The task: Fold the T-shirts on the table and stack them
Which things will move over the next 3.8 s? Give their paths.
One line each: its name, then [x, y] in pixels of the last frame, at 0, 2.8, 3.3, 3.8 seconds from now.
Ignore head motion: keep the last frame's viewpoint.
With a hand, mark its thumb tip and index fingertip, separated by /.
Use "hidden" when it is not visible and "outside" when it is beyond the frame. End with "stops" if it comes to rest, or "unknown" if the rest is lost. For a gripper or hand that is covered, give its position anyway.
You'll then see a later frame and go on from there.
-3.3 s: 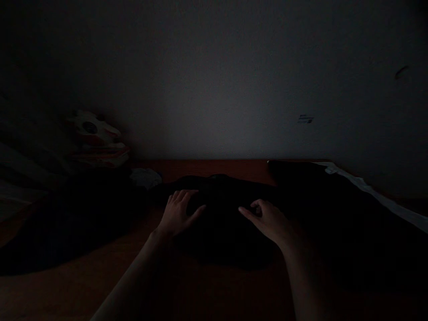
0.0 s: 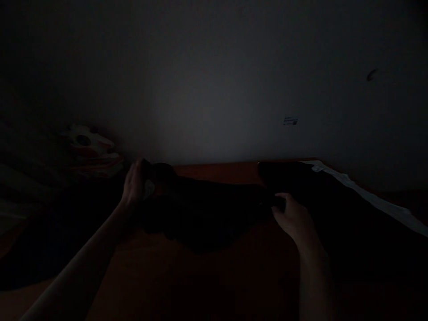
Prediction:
black T-shirt with graphic print: [207, 212] [185, 253] [181, 254] [194, 230]
left hand: [143, 163]/[149, 167] [118, 212]/[123, 211] [113, 223]/[107, 224] [138, 170]/[132, 156]
right hand: [274, 206]/[275, 197] [247, 227]/[239, 209] [262, 206]/[277, 219] [244, 179]/[249, 170]

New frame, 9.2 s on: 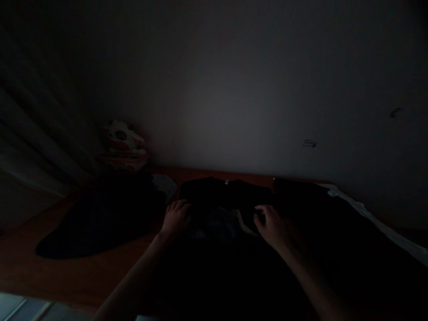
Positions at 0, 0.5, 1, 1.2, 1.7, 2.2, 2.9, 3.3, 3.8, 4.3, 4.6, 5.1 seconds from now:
black T-shirt with graphic print: [224, 248] [215, 244] [218, 245] [218, 244] [217, 243] [219, 240] [224, 240] [223, 241] [224, 242] [229, 243] [229, 242] [229, 239]
left hand: [187, 215]/[193, 206] [181, 213]/[193, 203] [178, 216]/[188, 201] [178, 216]/[186, 202] [184, 215]/[188, 205] [187, 205]/[189, 206] [204, 191]/[205, 186] [207, 196]/[203, 187] [213, 206]/[208, 196] [217, 209]/[209, 195] [207, 204]/[209, 197] [211, 205]/[207, 194]
right hand: [256, 215]/[254, 209] [208, 193]/[213, 192] [223, 187]/[225, 185] [214, 199]/[222, 194] [215, 194]/[219, 192] [218, 199]/[222, 193] [217, 206]/[218, 199] [215, 209]/[221, 201] [223, 202]/[224, 200] [276, 195]/[284, 193] [288, 198]/[290, 199] [273, 178]/[270, 180]

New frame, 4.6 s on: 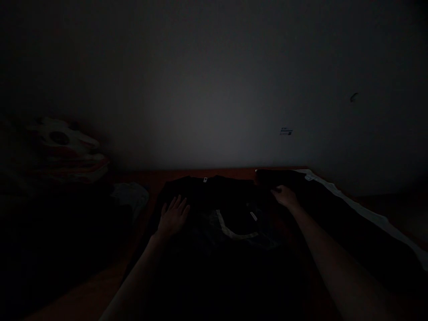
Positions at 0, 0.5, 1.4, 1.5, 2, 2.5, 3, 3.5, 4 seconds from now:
left hand: [186, 210]/[188, 201] [191, 211]/[185, 199] [188, 209]/[184, 200] [188, 209]/[184, 200] [190, 208]/[192, 201] [205, 206]/[211, 204] [239, 181]/[235, 178] [240, 185]/[239, 183] [221, 191]/[222, 184]
right hand: [271, 190]/[273, 191] [254, 172]/[252, 174] [252, 222]/[246, 218] [252, 223]/[247, 221] [254, 221]/[253, 213] [251, 223]/[253, 212] [254, 226]/[256, 213] [249, 232]/[242, 218] [243, 234]/[239, 221]

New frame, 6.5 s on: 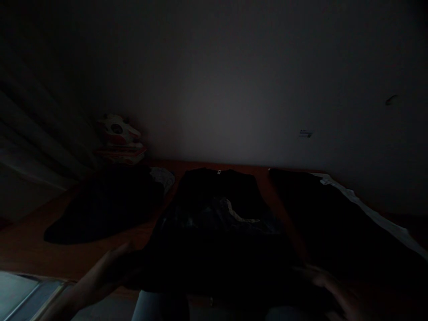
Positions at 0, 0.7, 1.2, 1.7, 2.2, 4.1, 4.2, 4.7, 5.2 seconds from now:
black T-shirt with graphic print: [219, 236] [221, 208] [221, 207] [218, 230] [218, 237] [218, 244] [219, 243] [218, 244] [219, 239]
right hand: [330, 309]/[299, 277] [290, 198]/[283, 198] [274, 227]/[277, 230] [302, 260]/[306, 267] [266, 209]/[268, 202] [313, 277]/[314, 270] [306, 247]/[306, 245] [271, 205]/[273, 209] [244, 206]/[248, 202]

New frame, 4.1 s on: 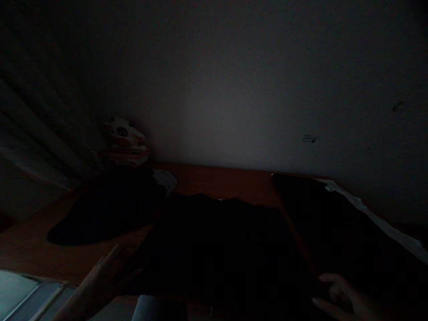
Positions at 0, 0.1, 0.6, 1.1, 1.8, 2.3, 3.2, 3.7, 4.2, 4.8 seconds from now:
black T-shirt with graphic print: [221, 250] [221, 249] [220, 250] [222, 245] [222, 245] [222, 245] [221, 252] [228, 249] [326, 219] [350, 224]
left hand: [139, 263]/[135, 247] [147, 243]/[145, 231] [184, 202]/[183, 198] [202, 212]/[202, 203] [200, 236]/[197, 220] [207, 214]/[206, 203] [186, 207]/[182, 200] [193, 201]/[194, 199] [288, 145]/[287, 138] [249, 207]/[251, 206]
right hand: [320, 290]/[320, 282] [312, 257]/[312, 255] [275, 211]/[277, 215] [248, 212]/[251, 207] [246, 234]/[250, 221] [242, 219]/[249, 209] [272, 227]/[274, 226] [278, 232]/[280, 229] [386, 231]/[393, 240] [332, 240]/[329, 240]

